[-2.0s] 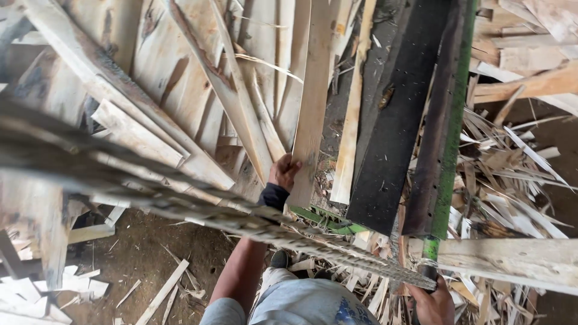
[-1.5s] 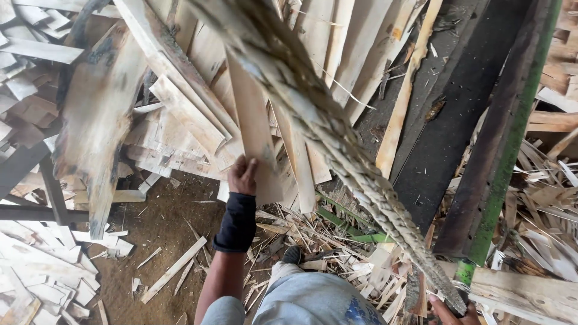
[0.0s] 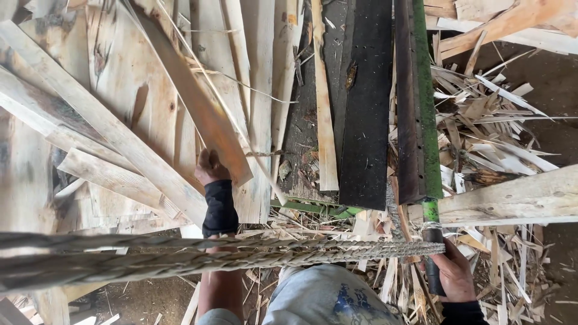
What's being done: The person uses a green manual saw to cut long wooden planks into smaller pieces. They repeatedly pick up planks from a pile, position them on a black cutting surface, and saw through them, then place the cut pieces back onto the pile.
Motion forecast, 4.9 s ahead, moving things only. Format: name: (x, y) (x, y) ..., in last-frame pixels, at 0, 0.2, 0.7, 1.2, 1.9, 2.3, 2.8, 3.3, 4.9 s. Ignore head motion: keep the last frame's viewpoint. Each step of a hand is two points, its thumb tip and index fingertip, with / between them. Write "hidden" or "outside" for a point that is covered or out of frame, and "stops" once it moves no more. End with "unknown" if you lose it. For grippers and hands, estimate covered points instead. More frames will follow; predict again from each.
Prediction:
green manual saw blade with handle: (418, 113) (420, 110) (426, 112) (427, 112) (423, 115) (431, 122) (431, 120) (406, 120) hidden
wide orange-stained wooden plank: (199, 104) (204, 96) (309, 163) (308, 196) (344, 125) (334, 128) (320, 139) (300, 157) (365, 132)
left hand: (211, 152)/(213, 151) (209, 150)/(206, 147) (269, 197)/(271, 187) (248, 219)/(254, 208) (317, 108)/(323, 106) (301, 113)/(307, 113) (288, 129)/(292, 128) (270, 152)/(272, 150) (383, 96)/(387, 80)
right hand: (431, 248)/(427, 239) (432, 247)/(429, 239) (434, 248)/(429, 237) (437, 248)/(432, 238) (428, 244)/(433, 224) (434, 246)/(449, 236) (427, 241)/(435, 236) (397, 242)/(416, 222) unknown

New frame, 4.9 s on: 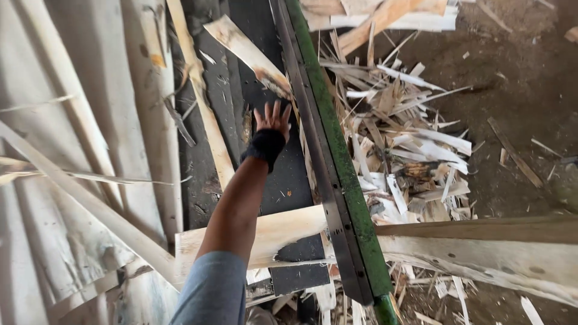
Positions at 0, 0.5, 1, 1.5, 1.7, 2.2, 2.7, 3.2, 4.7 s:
green manual saw blade with handle: hidden hidden hidden (336, 191) (335, 193) (346, 182) (334, 183) (338, 188) (343, 207)
wide orange-stained wooden plank: (266, 237) (266, 237) (266, 237) (242, 264) (247, 262) (302, 211) (299, 176) (301, 175) (244, 212)
short wooden piece with dark reddish end: (248, 56) (236, 81) (220, 113) (191, 144) stops
narrow wooden strip with dark knot: (201, 95) (201, 95) (182, 148) (154, 294) stops
left hand: (290, 126)/(289, 105) (303, 89)/(293, 68) (241, 161)/(209, 148) (201, 237)/(200, 238) (214, 229)/(213, 233) (288, 239)/(273, 212) (295, 209)/(283, 182) (292, 207)/(283, 180) (199, 206)/(212, 200)

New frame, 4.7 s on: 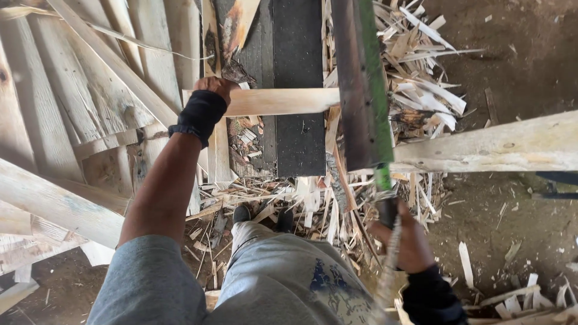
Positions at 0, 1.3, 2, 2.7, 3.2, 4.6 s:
green manual saw blade with handle: (363, 90) hidden (323, 26) (337, 37) (344, 8) (353, 74)
wide orange-stained wooden plank: (266, 101) (116, 128) (2, 158) stops
short wooden piece with dark reddish end: (240, 25) (240, 25) (240, 25) outside (299, 57) (311, 81)
narrow wooden strip with dark knot: (212, 59) (212, 59) (203, 19) (206, 60) stops
left hand: (226, 87)/(237, 87) (122, 178)/(122, 174) (223, 96)/(208, 76) (246, 41)/(239, 34) (281, 112)/(280, 107) (301, 134)/(289, 110)

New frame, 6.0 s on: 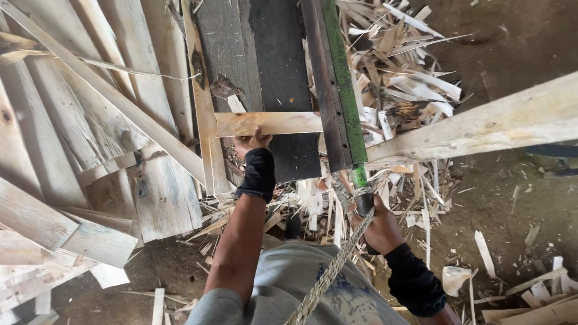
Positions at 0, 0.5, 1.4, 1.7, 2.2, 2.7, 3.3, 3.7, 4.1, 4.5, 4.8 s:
green manual saw blade with handle: (334, 90) (324, 103) (202, 160) (202, 160) hidden hidden hidden hidden hidden hidden hidden
long pale wooden plank: (95, 239) (95, 239) (95, 239) (95, 239) (95, 239) (95, 239) outside outside outside outside hidden
wide orange-stained wooden plank: (32, 217) (32, 217) (32, 217) (32, 217) (15, 189) (7, 186) outside outside outside outside outside
short wooden piece with dark reddish end: (268, 124) (262, 124) (192, 248) (75, 274) outside outside outside outside outside outside hidden
short pale wooden plank: outside outside outside outside outside outside (18, 290) outside outside outside hidden
left hand: (258, 127)/(244, 127) (257, 129)/(244, 129) (196, 210)/(194, 205) (89, 235)/(88, 229) (39, 221)/(38, 225) (26, 231)/(17, 237) (21, 265)/(41, 249) outside outside outside outside
right hand: (352, 215)/(362, 204) (341, 211)/(352, 193) (280, 226)/(278, 206) (176, 242)/(172, 219) (65, 210)/(73, 172) (60, 211)/(60, 179) (46, 257)/(37, 237) (30, 275)/(19, 245) (55, 257)/(40, 230) (22, 270)/outside outside

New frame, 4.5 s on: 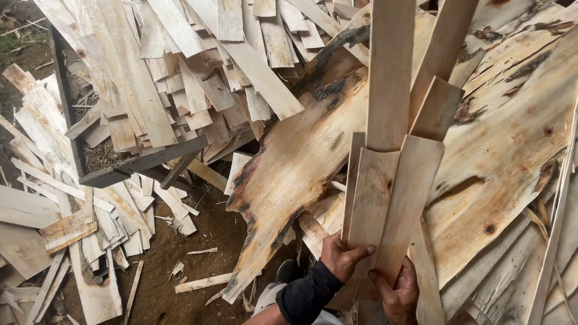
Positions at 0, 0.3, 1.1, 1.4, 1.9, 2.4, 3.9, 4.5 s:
wide orange-stained wooden plank: (408, 203) (276, 108) hidden hidden hidden hidden hidden hidden
short wooden piece with dark reddish end: (373, 199) (245, 83) hidden hidden hidden hidden hidden hidden
long bark-edged wooden plank: (424, 262) (424, 262) (416, 180) (405, 187) (392, 208) (388, 213) (359, 211) (355, 207)
left hand: (371, 249)/(370, 239) (253, 128)/(212, 88) (390, 230)/(386, 219) (391, 223)/(392, 216) (384, 254)/(388, 248) (383, 265)/(384, 260) (351, 210)/(355, 215) (342, 185)/(346, 182)
right hand: (376, 272)/(394, 250) (321, 211)/(347, 166) (399, 267)/(435, 258) (389, 304)/(424, 291) (391, 264)/(405, 255) (394, 256)/(406, 255) (374, 265)/(374, 256) (390, 310)/(395, 296)

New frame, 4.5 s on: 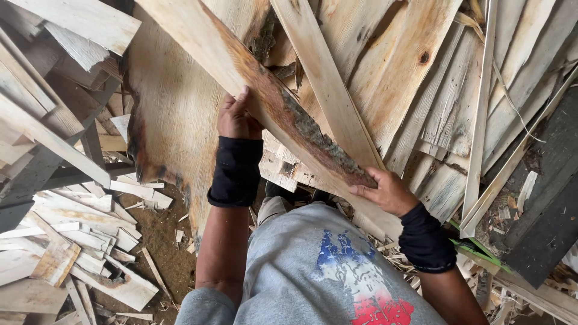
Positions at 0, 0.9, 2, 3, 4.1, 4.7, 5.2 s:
long bark-edged wooden plank: (271, 108) outside (529, 212) (491, 265) (535, 197) outside outside
left hand: (245, 90)/(248, 84) (416, 41)/(409, 30) (467, 202)/(456, 164) (411, 203)/(418, 195) (446, 156)/(443, 148) (459, 182)/(469, 154) (468, 193)/(458, 193)
right hand: (352, 186)/(354, 169) outside (532, 152)/(533, 146) outside (496, 310)/(510, 305) outside outside

